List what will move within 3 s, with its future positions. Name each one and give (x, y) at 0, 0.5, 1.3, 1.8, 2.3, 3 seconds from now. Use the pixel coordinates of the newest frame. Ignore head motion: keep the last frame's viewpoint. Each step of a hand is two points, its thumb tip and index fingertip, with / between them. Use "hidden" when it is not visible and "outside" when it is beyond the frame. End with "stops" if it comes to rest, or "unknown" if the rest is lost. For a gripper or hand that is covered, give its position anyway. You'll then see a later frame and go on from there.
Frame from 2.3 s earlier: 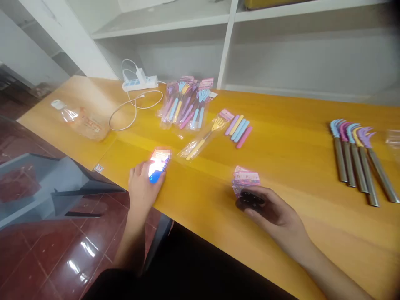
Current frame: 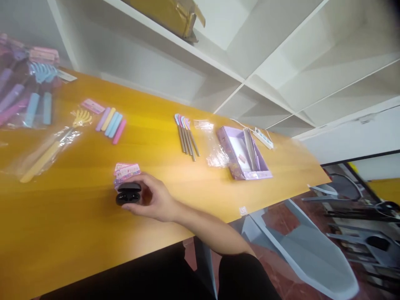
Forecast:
black earbud charging case: (129, 194) (129, 195) (132, 200) stops
right hand: (118, 213)/(124, 184) (119, 216)/(125, 185) (126, 213)/(126, 192) stops

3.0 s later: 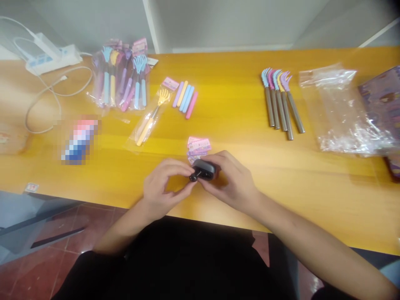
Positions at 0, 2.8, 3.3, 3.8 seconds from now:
black earbud charging case: (204, 170) (208, 160) (209, 160) (212, 159)
right hand: (199, 178)/(200, 160) (203, 169)/(205, 152) stops

